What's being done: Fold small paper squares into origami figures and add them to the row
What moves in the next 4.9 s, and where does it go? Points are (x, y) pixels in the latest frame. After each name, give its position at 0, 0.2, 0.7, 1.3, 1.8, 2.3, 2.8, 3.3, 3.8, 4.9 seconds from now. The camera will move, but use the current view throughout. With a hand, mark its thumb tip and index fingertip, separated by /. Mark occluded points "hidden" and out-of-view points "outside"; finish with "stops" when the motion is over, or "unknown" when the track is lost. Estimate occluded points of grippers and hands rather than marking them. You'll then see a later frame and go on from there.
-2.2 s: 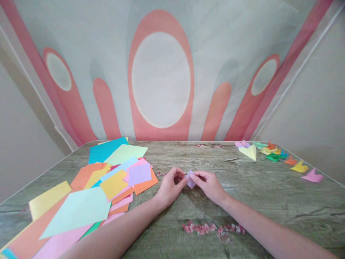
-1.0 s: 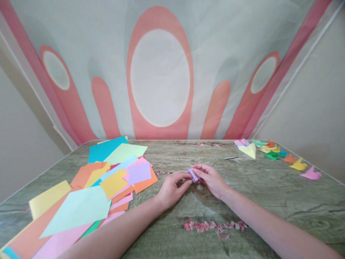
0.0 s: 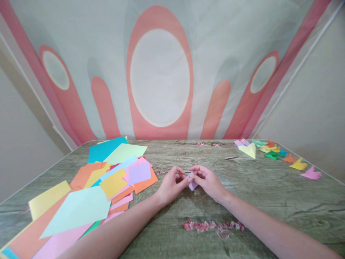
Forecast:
small folded lavender paper: (192, 182) (191, 182) (191, 184) (192, 179) (189, 175) (189, 178) (188, 178) (188, 179) (188, 175) (186, 179)
left hand: (192, 179)/(185, 176) (192, 181)/(185, 174) (192, 185)/(189, 171) (193, 186)/(190, 171) (184, 178)/(187, 176) (183, 179)/(189, 175) (184, 179)/(188, 178) (181, 181)/(188, 173) (185, 180)/(186, 182) (188, 184)/(186, 189)
right hand: (191, 176)/(190, 172) (191, 177)/(190, 174) (190, 177)/(190, 177) (194, 171)/(191, 166) (195, 176)/(192, 174) (194, 179)/(191, 179) (193, 184)/(190, 185) (196, 180)/(189, 178) (193, 178)/(193, 179) (191, 181)/(191, 182)

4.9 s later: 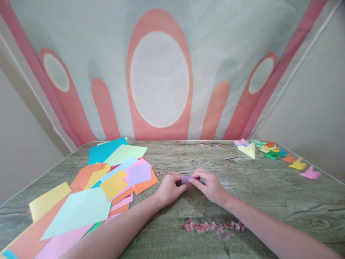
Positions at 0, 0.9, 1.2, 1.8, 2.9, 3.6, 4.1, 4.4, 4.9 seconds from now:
left hand: (188, 184)/(186, 189) (192, 184)/(187, 190) (190, 180)/(188, 189) (189, 181)/(189, 171) (187, 184)/(187, 185) (186, 182)/(186, 183) (185, 181)/(185, 182) stops
right hand: (191, 181)/(191, 183) (192, 178)/(193, 183) (194, 173)/(195, 182) (195, 178)/(191, 178) (193, 187)/(192, 184) (192, 177)/(193, 181) stops

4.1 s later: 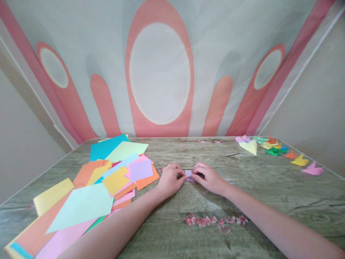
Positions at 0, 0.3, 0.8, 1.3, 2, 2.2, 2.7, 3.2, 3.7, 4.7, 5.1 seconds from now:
left hand: (186, 177)/(186, 178) (185, 177)/(184, 179) (185, 175)/(184, 179) (185, 175)/(183, 178) (186, 178)/(189, 178) (186, 182)/(191, 179) (187, 183)/(191, 179) (187, 184)/(189, 179) (186, 184)/(190, 179) (178, 177)/(188, 170) (181, 177)/(189, 171)
right hand: (192, 176)/(193, 177) (192, 174)/(194, 178) (193, 175)/(195, 177) (193, 174)/(195, 177) (192, 175)/(194, 176) (192, 175)/(194, 176) (192, 175)/(192, 170) (194, 174)/(193, 170) (197, 177)/(189, 178) (196, 182)/(190, 179) (196, 184)/(189, 178)

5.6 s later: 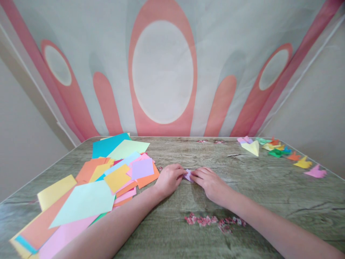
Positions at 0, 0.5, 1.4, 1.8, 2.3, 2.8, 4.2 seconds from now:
right hand: (196, 183)/(189, 178) (202, 181)/(186, 177) (209, 182)/(188, 177) (207, 185)/(188, 180) (206, 186)/(188, 181) (208, 186)/(188, 180) (201, 187)/(188, 184)

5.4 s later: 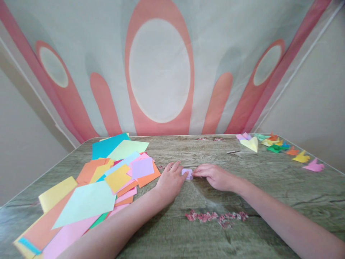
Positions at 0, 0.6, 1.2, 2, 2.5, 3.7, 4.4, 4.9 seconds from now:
left hand: (183, 180)/(189, 174) (182, 183)/(188, 176) (178, 179)/(183, 175) (183, 175)/(184, 172) (185, 182)/(182, 175) (190, 171)/(188, 179) (184, 175)/(188, 175) (188, 176)/(190, 175)
right hand: (206, 176)/(192, 178) (199, 181)/(187, 179) (197, 182)/(186, 180) (194, 180)/(184, 178) (191, 182)/(188, 180) (192, 176)/(194, 179) (194, 174)/(193, 176) (196, 172)/(196, 176)

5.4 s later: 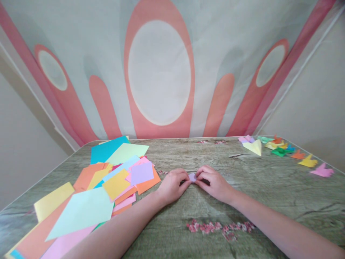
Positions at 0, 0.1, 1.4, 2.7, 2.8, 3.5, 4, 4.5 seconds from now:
left hand: (191, 182)/(191, 186) (191, 180)/(191, 184) (197, 195)/(194, 180) (194, 190)/(195, 183) (192, 187)/(194, 184) (191, 190)/(191, 189) (190, 189)/(189, 190) (190, 186)/(188, 189)

